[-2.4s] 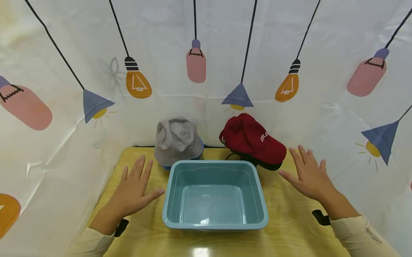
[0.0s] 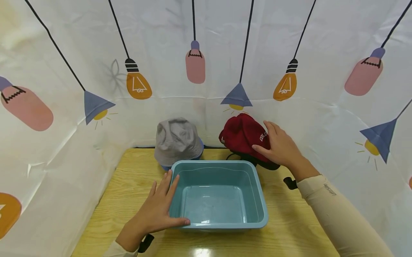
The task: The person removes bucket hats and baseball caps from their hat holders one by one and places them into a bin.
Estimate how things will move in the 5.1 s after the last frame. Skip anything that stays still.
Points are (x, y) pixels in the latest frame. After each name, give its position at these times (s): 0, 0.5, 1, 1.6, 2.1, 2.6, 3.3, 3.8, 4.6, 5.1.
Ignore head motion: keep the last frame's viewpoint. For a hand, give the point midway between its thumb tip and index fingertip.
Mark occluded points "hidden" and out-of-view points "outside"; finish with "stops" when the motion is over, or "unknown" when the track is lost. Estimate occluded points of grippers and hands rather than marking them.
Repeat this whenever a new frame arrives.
dark red baseball cap: (247, 138) (247, 138) (247, 138) (244, 136) (243, 136) (243, 134) (243, 132) (242, 135) (235, 147) (227, 159)
right hand: (261, 135) (255, 132) (252, 131) (250, 132) (249, 132) (251, 131) (252, 130) (253, 133) (246, 145) (238, 157)

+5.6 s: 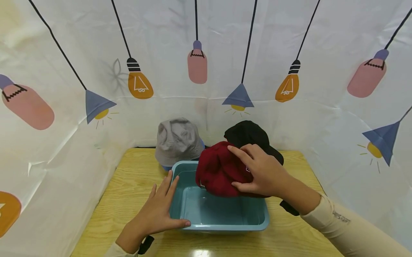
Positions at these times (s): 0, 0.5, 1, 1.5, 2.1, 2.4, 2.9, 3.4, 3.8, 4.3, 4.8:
dark red baseball cap: (225, 171) (219, 181) (213, 187) (211, 190) (210, 196) (209, 196) (209, 198) (209, 203) (209, 204) (206, 206) (205, 208)
right hand: (232, 168) (224, 178) (215, 184) (211, 189) (210, 193) (209, 191) (209, 194) (202, 195) (201, 198) (198, 205) (197, 212)

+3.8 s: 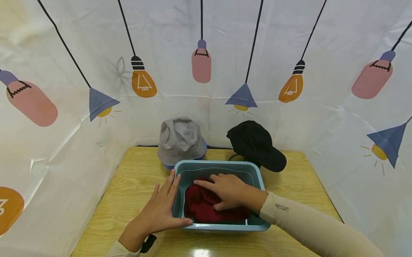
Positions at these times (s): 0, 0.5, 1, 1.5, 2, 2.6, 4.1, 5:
right hand: (203, 198) (201, 205) (199, 212) (201, 215) (200, 217) (201, 219) (204, 209) (209, 194)

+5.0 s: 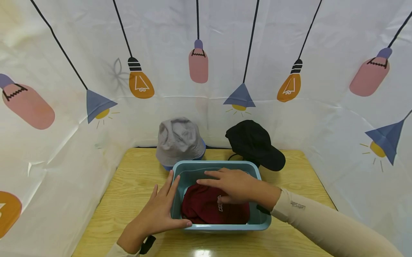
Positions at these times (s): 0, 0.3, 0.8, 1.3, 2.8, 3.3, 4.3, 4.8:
right hand: (207, 194) (210, 190) (213, 180) (219, 168) (243, 139) (247, 137) (251, 133) (252, 132)

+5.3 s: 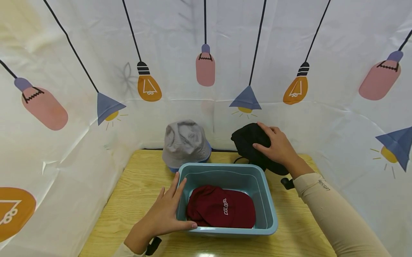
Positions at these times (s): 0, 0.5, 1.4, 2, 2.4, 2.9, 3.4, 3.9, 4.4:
black baseball cap: (256, 146) (257, 145) (259, 142) (259, 139) (258, 137) (252, 138) (248, 141) (243, 144) (235, 150)
right hand: (258, 134) (260, 132) (264, 127) (267, 125) (265, 124) (260, 126) (255, 130) (251, 134) (243, 141)

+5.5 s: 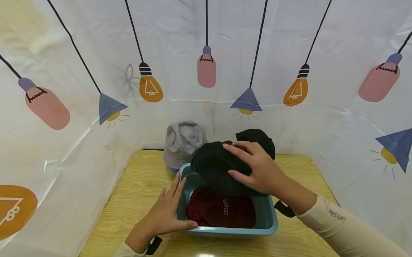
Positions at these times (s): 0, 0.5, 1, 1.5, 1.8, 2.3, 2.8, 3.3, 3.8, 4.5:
black baseball cap: (225, 168) (221, 176) (218, 183) (214, 192) (214, 195) (214, 196) (214, 198) (214, 202) (215, 204) (215, 208)
right hand: (228, 162) (223, 169) (219, 176) (212, 185) (211, 186) (210, 187) (207, 190) (206, 194) (207, 196) (205, 204)

